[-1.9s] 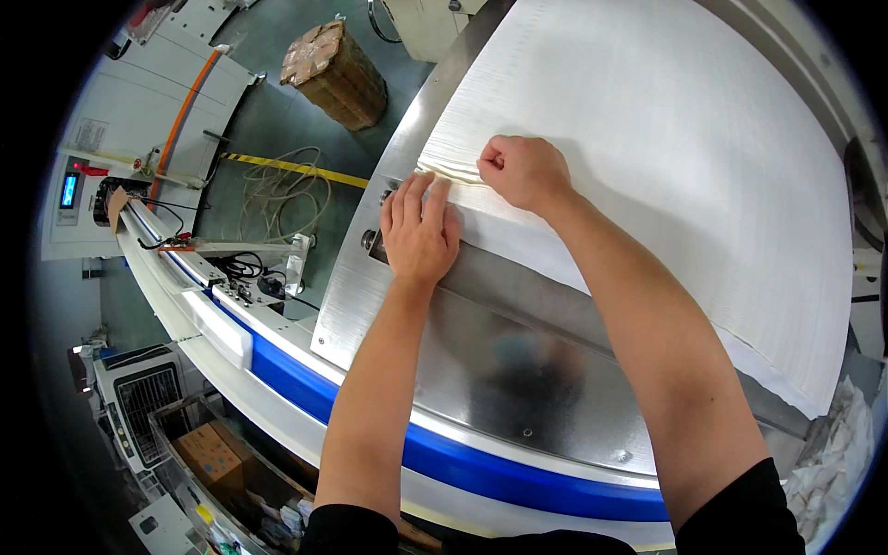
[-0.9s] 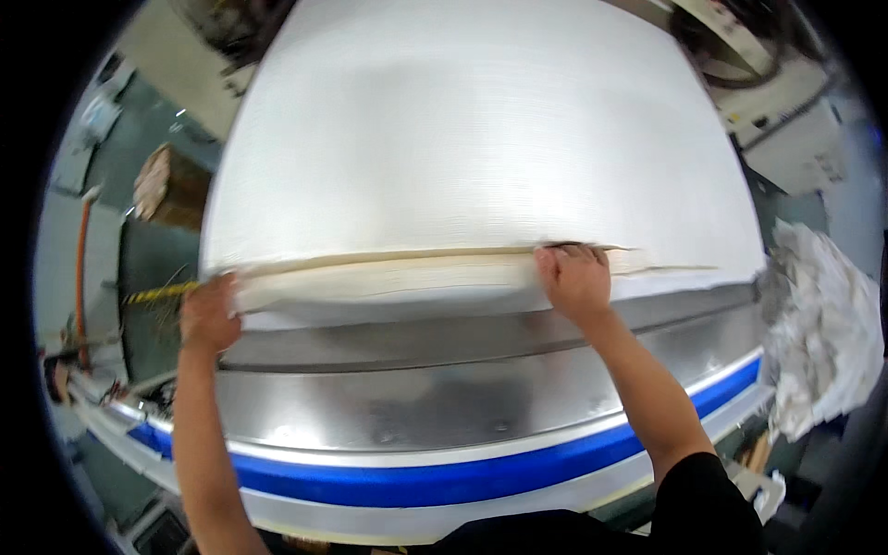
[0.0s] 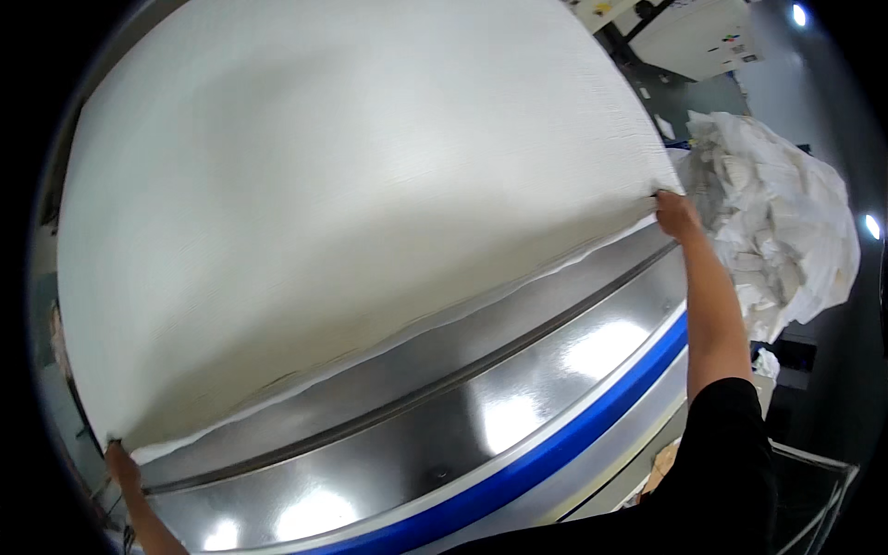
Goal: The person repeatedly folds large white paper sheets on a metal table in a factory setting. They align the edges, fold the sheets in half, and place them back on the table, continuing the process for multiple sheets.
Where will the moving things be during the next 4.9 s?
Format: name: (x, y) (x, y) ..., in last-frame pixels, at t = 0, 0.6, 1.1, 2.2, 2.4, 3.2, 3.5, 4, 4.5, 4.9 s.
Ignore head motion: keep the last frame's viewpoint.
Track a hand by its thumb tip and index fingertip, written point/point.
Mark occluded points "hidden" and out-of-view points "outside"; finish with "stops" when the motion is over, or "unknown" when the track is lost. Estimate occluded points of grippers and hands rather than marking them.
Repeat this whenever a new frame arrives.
long stack of folded white paper: (409, 312) (384, 370) (457, 489) (409, 491) (409, 491) (409, 491) (409, 491) (409, 491) (409, 491) hidden
long stack of folded white paper: hidden hidden hidden hidden hidden hidden (160, 426) (172, 409) (183, 403) (227, 385)
left hand: (119, 443)/(122, 441) (133, 506)/(132, 491) outside (196, 510)/(187, 503) (187, 465)/(169, 455) (188, 454)/(171, 446) (146, 448)/(125, 439) (141, 434)/(124, 424) (144, 437)/(129, 430) (153, 459)/(136, 440)
right hand: (661, 205)/(660, 201) (758, 241)/(750, 224) (724, 343)/(721, 340) (641, 367)/(644, 360) (536, 376)/(537, 364) (122, 403)/(126, 399) (121, 397)/(124, 392) (121, 395)/(124, 389) (119, 396)/(123, 391) (217, 389)/(231, 374)

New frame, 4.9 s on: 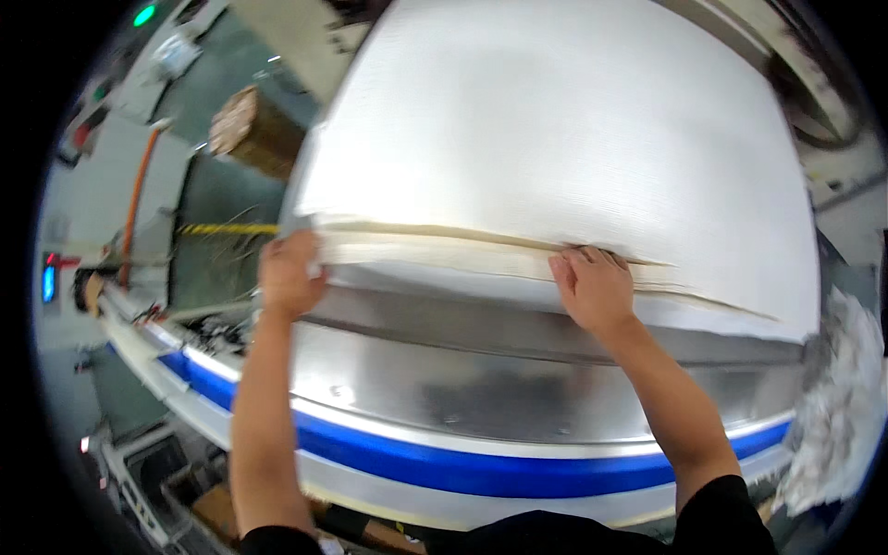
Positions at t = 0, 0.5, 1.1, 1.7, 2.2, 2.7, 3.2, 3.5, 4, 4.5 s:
long stack of folded white paper: (513, 266) (628, 301) (649, 321) (618, 397) (561, 471) (567, 467) (581, 460) (538, 454) stops
left hand: (318, 271)/(314, 240) (289, 235)/(290, 232) (278, 242)/(282, 236) (240, 346)/(254, 336) (289, 437)/(284, 437) (259, 402)/(251, 384) (294, 386)/(294, 377) (307, 370)/(305, 352) (381, 295)/(364, 274) (393, 300)/(379, 279)
right hand: (560, 260)/(570, 260) (775, 304)/(773, 314) (805, 340)/(805, 334) (819, 417)/(818, 403) (779, 456)/(781, 459) (767, 466)/(770, 457) (766, 445)/(774, 435) (756, 439)/(759, 436) (630, 338)/(629, 331) (361, 198)/(366, 195)

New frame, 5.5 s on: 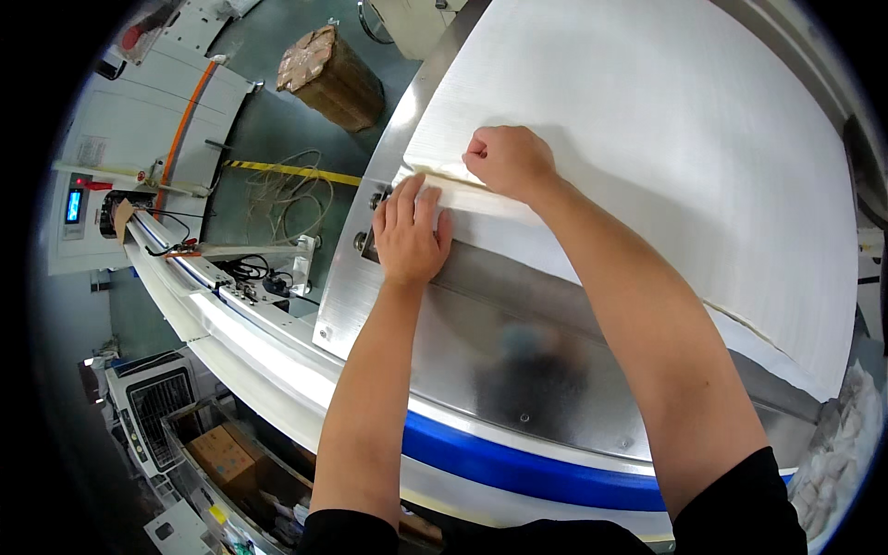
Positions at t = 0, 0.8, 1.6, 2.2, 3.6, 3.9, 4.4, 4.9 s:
long stack of folded white paper: (548, 236) (623, 274) (580, 250) (609, 278) (704, 335) (747, 353) (630, 496) (585, 482)
left hand: (440, 212)/(434, 187) (412, 220)/(414, 183) (431, 221)/(432, 189) (414, 236)/(420, 213) (329, 186)/(333, 183) (281, 197)/(299, 182) (317, 407)/(319, 400) (293, 357)/(289, 353)
right hand: (474, 156)/(478, 159) (770, 347)/(767, 343) (615, 275)/(622, 271) (533, 251)/(549, 242) (821, 401)/(821, 394) (842, 431)/(846, 418) (776, 507)/(776, 506) (761, 513)/(764, 507)

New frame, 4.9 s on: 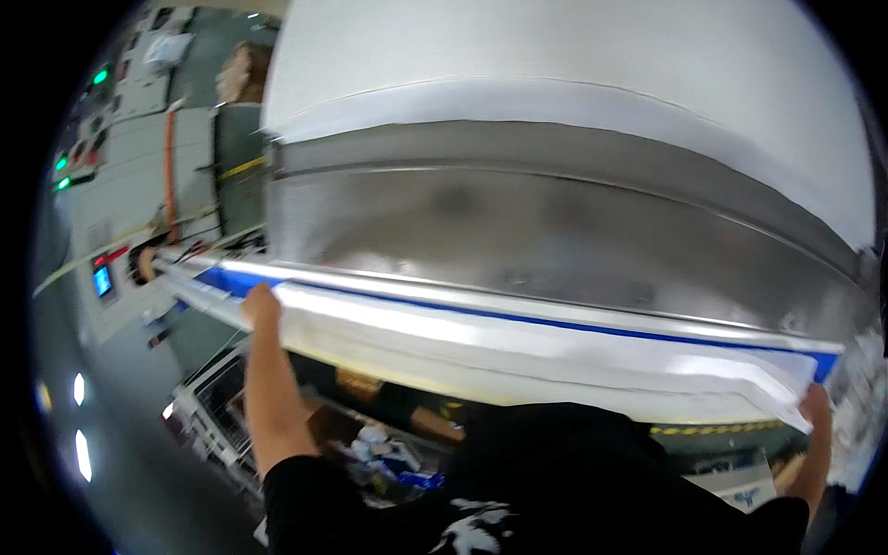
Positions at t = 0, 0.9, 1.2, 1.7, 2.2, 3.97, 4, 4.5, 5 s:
long stack of folded white paper: (520, 347) (400, 340) (400, 340) (400, 340) (400, 340) hidden hidden hidden hidden
long stack of folded white paper: hidden hidden hidden hidden (346, 113) (673, 142) (659, 139) (633, 239) (571, 355)
left hand: (265, 293)/(264, 293) (329, 182)/(314, 170) (341, 179)/(329, 166) (344, 178)/(329, 165) (290, 134)/(274, 115) (241, 165)/(244, 159) (234, 172)/(238, 163) (229, 244)/(242, 232) (286, 327)/(283, 326)
right hand: (805, 399)/(809, 391) (680, 233)/(688, 232) (367, 117)/(376, 109) (300, 99)/(309, 96) (302, 94)/(307, 93) (842, 232)/(841, 225) (840, 226)/(837, 219) (865, 345)/(867, 327) (812, 386)/(813, 388)

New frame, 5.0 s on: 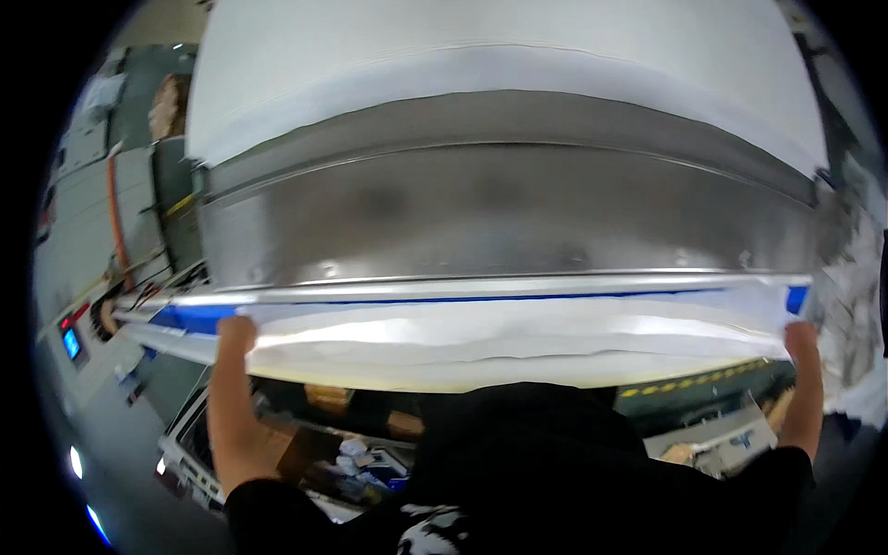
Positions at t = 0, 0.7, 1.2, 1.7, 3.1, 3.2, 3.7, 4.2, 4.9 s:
long stack of folded white paper: (520, 326) (592, 316) (539, 317) (539, 317) (539, 317) (539, 317) (539, 317) (539, 317) hidden
left hand: (247, 335)/(244, 335) (253, 292)/(250, 277) (273, 298)/(268, 294) (299, 304)/(300, 311) (329, 314)/(333, 320) stops
right hand: (790, 336)/(791, 338) (783, 337)/(787, 331) (754, 317)/(757, 320) (706, 314)/(700, 320) (714, 310)/(715, 319) (715, 310)/(717, 319) (714, 305)/(717, 307) (716, 310)/(717, 318) (715, 312)/(714, 318)

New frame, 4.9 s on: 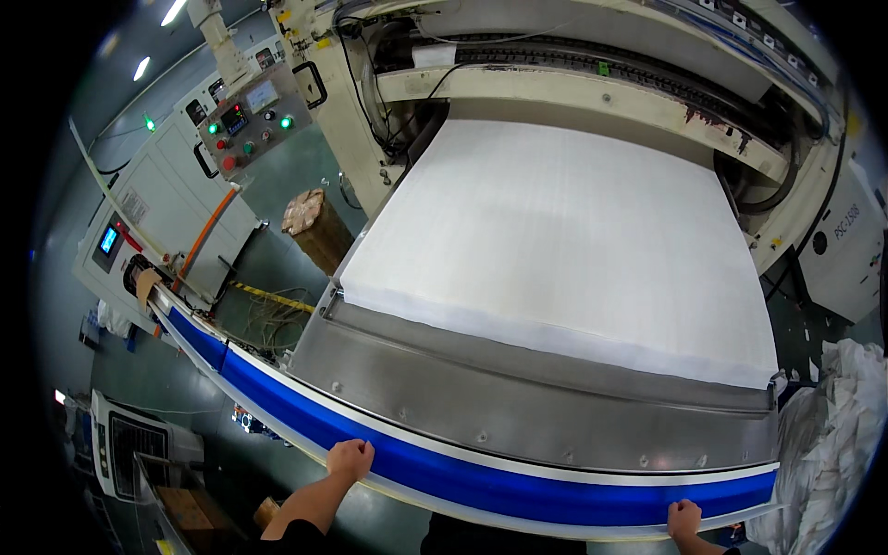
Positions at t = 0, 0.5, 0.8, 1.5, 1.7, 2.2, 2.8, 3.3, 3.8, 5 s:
left hand: (368, 445)/(364, 452) (369, 444)/(364, 452) (369, 444)/(363, 452) (368, 444)/(363, 452) (369, 444)/(364, 451) (370, 444)/(367, 451) (370, 443)/(367, 451) (363, 444)/(357, 450) (359, 441)/(351, 445) (385, 461)/(384, 458)
right hand: (677, 505)/(677, 511) (676, 504)/(677, 512) (676, 504)/(677, 512) (676, 505)/(677, 512) (676, 505)/(677, 512) (677, 502)/(679, 506) (676, 503)/(680, 504) (672, 503)/(673, 509) (669, 507)/(669, 511) (653, 500)/(660, 501)

